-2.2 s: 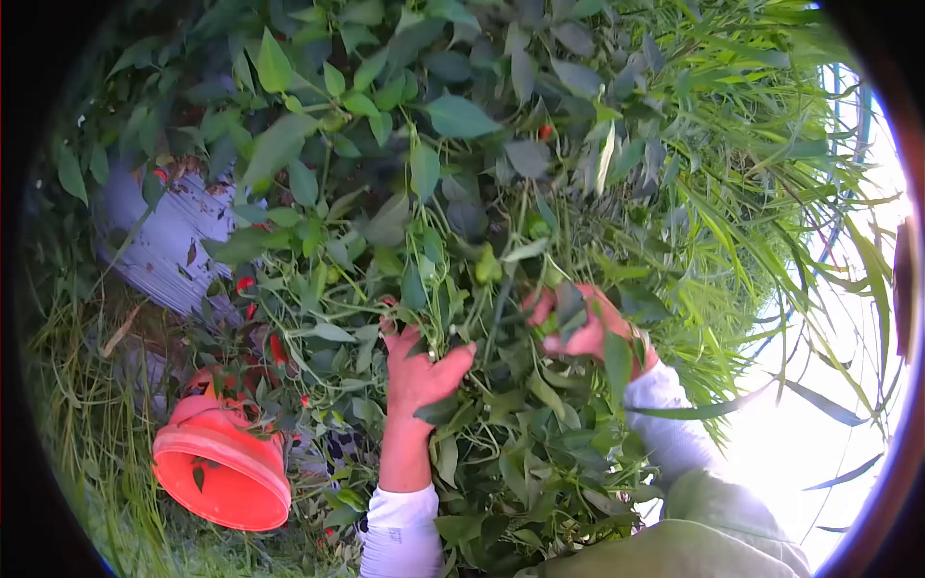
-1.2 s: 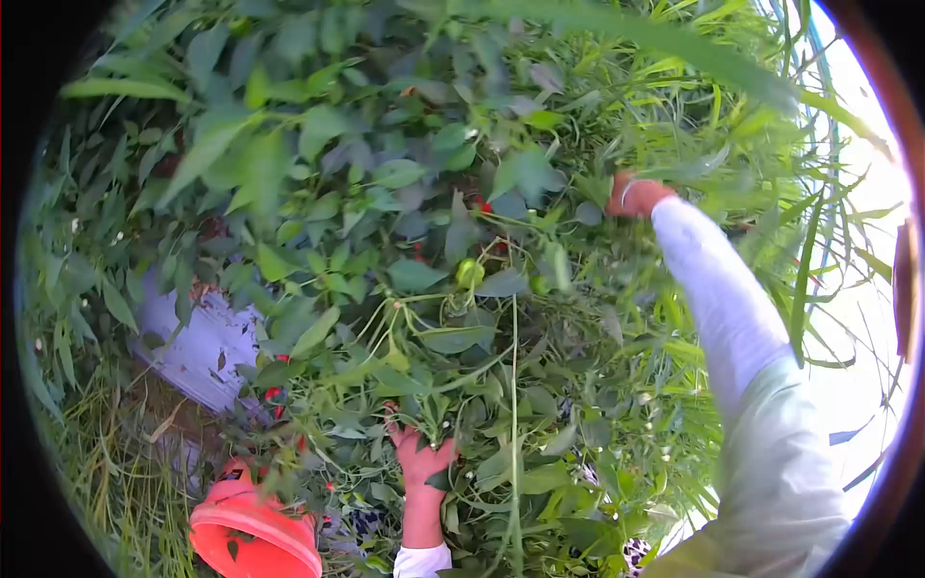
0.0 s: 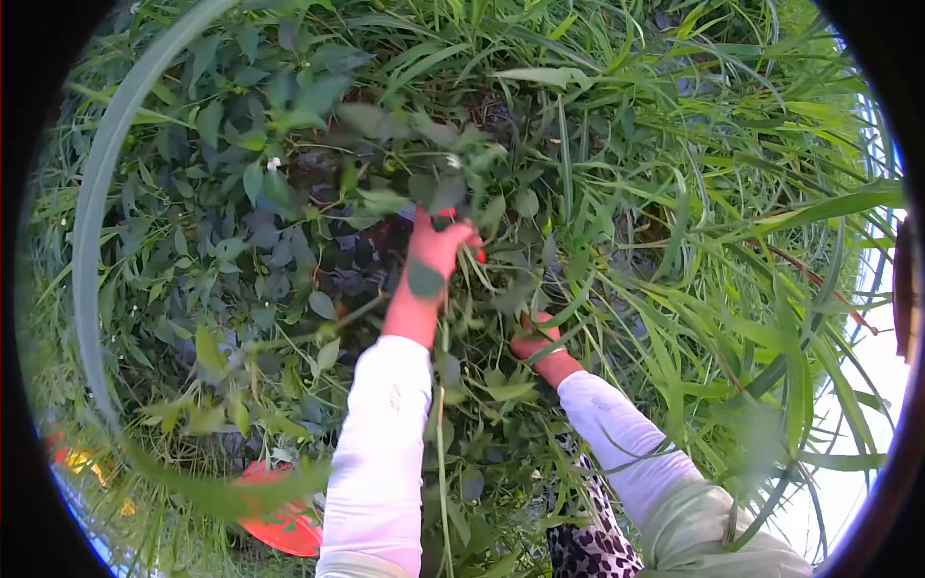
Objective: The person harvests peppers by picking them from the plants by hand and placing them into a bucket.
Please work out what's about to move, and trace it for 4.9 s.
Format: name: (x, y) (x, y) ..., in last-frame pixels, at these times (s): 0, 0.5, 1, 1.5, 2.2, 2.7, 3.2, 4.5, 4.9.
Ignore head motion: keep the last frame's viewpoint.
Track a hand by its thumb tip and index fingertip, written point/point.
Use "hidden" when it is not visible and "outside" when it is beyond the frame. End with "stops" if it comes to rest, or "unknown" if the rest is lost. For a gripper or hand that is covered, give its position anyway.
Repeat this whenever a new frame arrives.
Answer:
handful of green peppers: hidden (557, 303) (498, 305) (493, 410) (604, 486) (593, 463) (581, 437) (571, 546) (522, 537)
left hand: (464, 223)/(451, 208) (504, 303)/(460, 276) (511, 363)/(480, 338) (436, 462)/(415, 340) (452, 432)/(457, 406) (464, 448)/(471, 412) (457, 451)/(454, 418) (518, 474)/(512, 457) (536, 543)/(537, 529)
right hand: (511, 330)/(512, 323) (537, 313)/(529, 298) (492, 321)/(466, 291) (480, 433)/(463, 387) (596, 479)/(590, 478) (517, 386)/(504, 335) (566, 451)/(558, 426) (563, 563)/(551, 540) (519, 561)/(509, 540)

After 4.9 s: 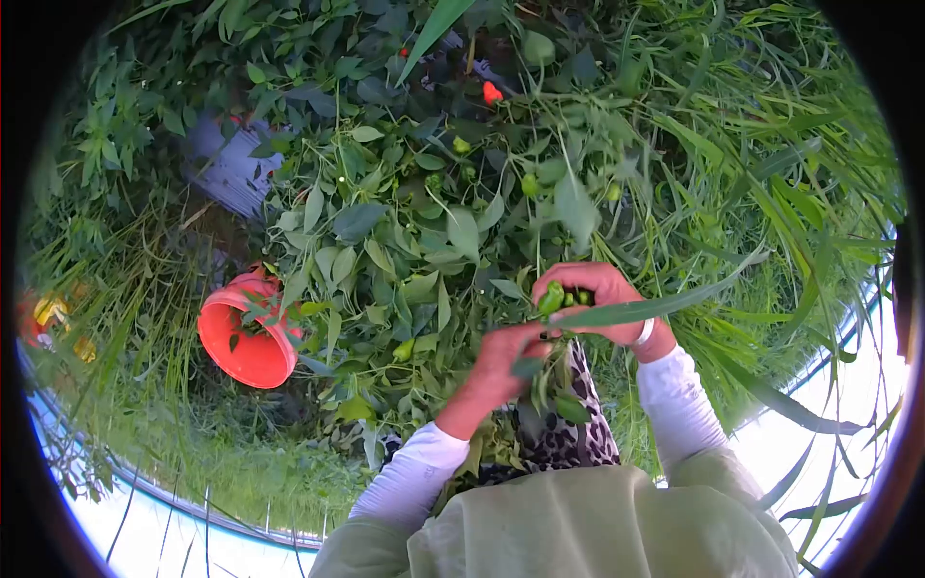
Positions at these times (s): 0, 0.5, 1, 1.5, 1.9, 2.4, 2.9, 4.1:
handful of green peppers: (561, 299) (584, 301) (579, 314) (569, 311) (568, 310) (562, 311) (557, 311) (551, 309)
left hand: (547, 346)/(551, 330) (507, 195)/(516, 207) (502, 164)/(498, 160) (466, 161)/(486, 151) (491, 197)/(486, 185) (496, 204)/(497, 201) (424, 159)/(409, 136) (444, 169)/(427, 157)
right hand: (553, 328)/(545, 305) (590, 310)/(566, 294) (571, 316)/(555, 306) (562, 312)/(545, 299) (563, 309)/(544, 297) (557, 310)/(539, 296) (555, 308)/(538, 296) (548, 307)/(530, 297)

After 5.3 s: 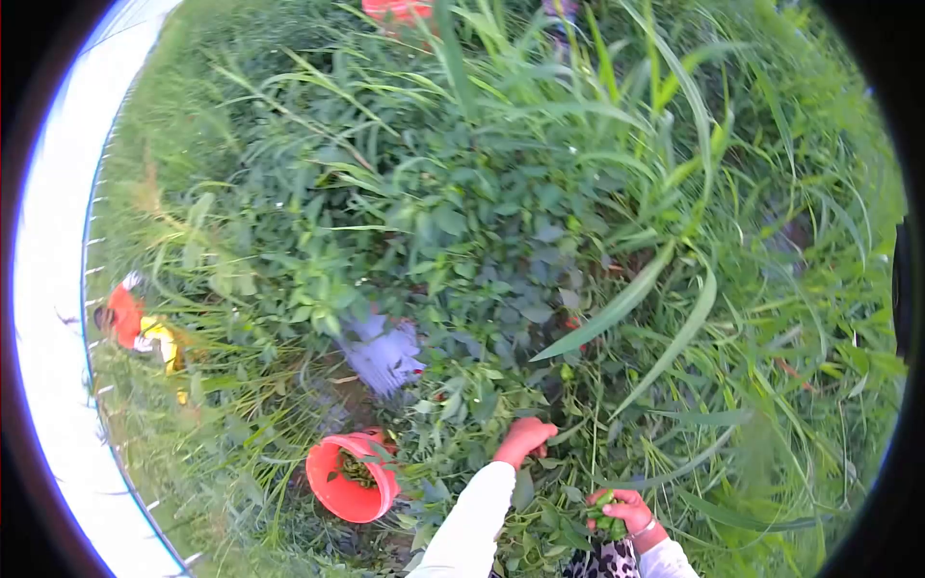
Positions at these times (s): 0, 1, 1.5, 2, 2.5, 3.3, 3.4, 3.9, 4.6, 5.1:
handful of green peppers: (606, 516) outside outside outside outside outside (483, 572) outside outside outside
left hand: (554, 430)/(547, 442) (341, 537)/(357, 534) (291, 531)/(297, 519) outside/(342, 553) outside outside outside (344, 560)/(352, 559) (296, 568)/(296, 553) outside/(308, 563)
right hand: (603, 509)/(593, 503) outside/(509, 570) outside outside/(371, 576) outside (471, 567)/(465, 551) (468, 556)/(464, 537) outside/(317, 577) outside/(268, 576) outside/(287, 562)

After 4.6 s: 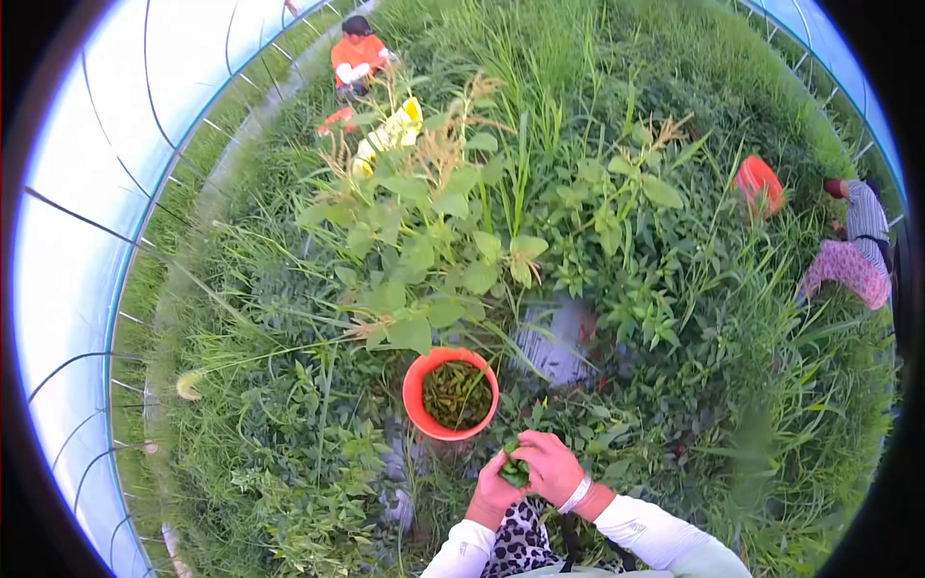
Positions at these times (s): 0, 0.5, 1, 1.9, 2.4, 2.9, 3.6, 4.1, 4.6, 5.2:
orange plastic bucket: (451, 393) (451, 393) (451, 393) (447, 395) (509, 364) (544, 299) (537, 302) stops
handful of green peppers: (515, 471) (532, 485) (463, 431) hidden hidden hidden hidden hidden hidden hidden
left hand: (497, 454)/(521, 444) (517, 472)/(539, 461) (436, 429)/(460, 419) (455, 432)/(460, 428) (480, 389)/(479, 386) (538, 325)/(545, 331) (631, 431)/(625, 414) (589, 493)/(594, 480) (609, 484)/(607, 472) (610, 486)/(608, 476)
right hand: (531, 465)/(519, 452) (544, 490)/(541, 451) (537, 485)/(536, 454) (589, 508)/(592, 498) (587, 512)/(592, 508) (589, 517)/(595, 507) (656, 499)/(658, 488) (663, 472)/(663, 467) (666, 472)/(667, 471) (658, 485)/(661, 475)

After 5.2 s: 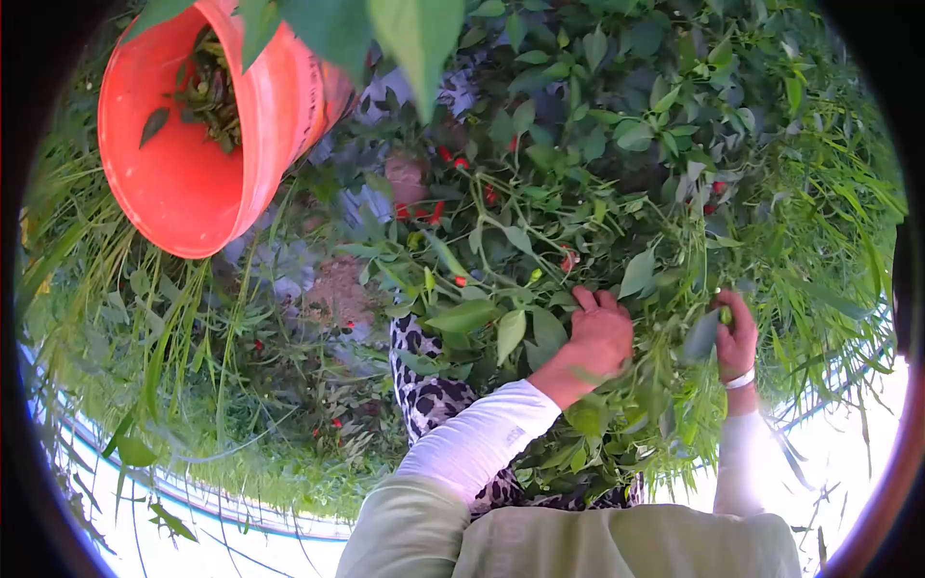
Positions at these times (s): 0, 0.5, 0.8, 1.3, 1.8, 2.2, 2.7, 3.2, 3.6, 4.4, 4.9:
handful of green peppers: (726, 315) (741, 279) (708, 236) (669, 194) (644, 171) hidden hidden hidden (708, 138) (752, 215) (772, 267)
left hand: (620, 352)/(608, 315) (618, 350)/(622, 321) (621, 336)/(610, 305) (669, 274)/(642, 204) (634, 248)/(624, 201) (634, 285)/(629, 234) (636, 296)/(629, 254) (633, 296)/(640, 256) (613, 296)/(620, 252) (623, 286)/(627, 247) (635, 247)/(625, 242)
right hand: (711, 323)/(713, 296) (710, 278)/(703, 254) (707, 16)/outside (648, 166)/(655, 150) (637, 170)/(643, 149) (737, 177)/(747, 144) (697, 81)/(697, 75) (716, 72)/(707, 70) (716, 120)/(708, 112) (805, 118)/(807, 129) (762, 283)/(763, 261)

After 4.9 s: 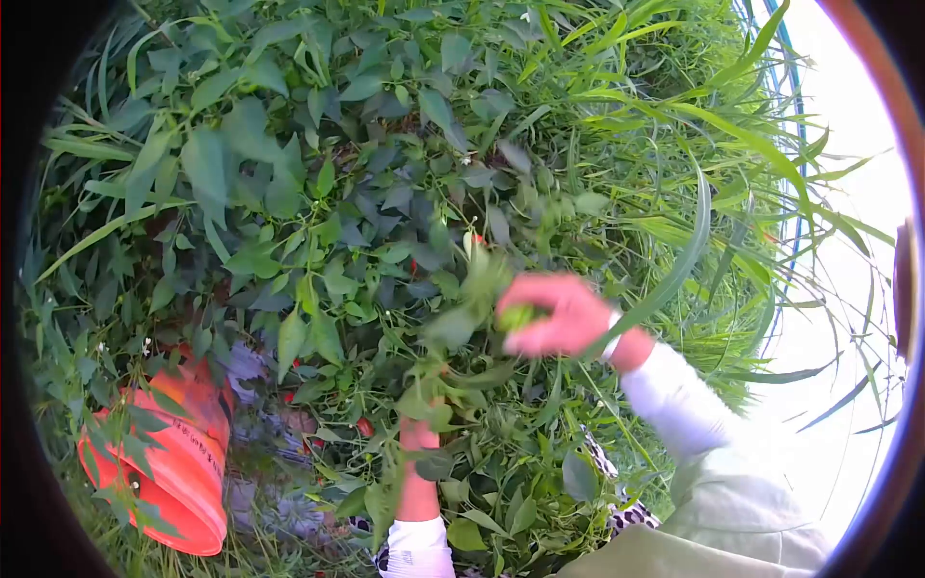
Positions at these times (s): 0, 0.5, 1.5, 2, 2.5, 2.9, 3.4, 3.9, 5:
handful of green peppers: (517, 316) (482, 460) (520, 471) (267, 569) hidden hidden hidden hidden hidden
left hand: (425, 387)/(431, 375) (496, 410)/(491, 391) (455, 419)/(468, 399) (457, 415)/(463, 401) (478, 425)/(462, 413) (478, 421)/(467, 403) (436, 427)/(450, 409) (454, 421)/(467, 401) (332, 419)/(282, 387)
right hand: (510, 351)/(503, 322) (485, 481)/(471, 452) (525, 494)/(514, 492) outside/(239, 560) (183, 387)/(167, 371) (305, 195)/(270, 161) (334, 214)/(299, 192) (208, 294)/(203, 287) (395, 331)/(379, 301)

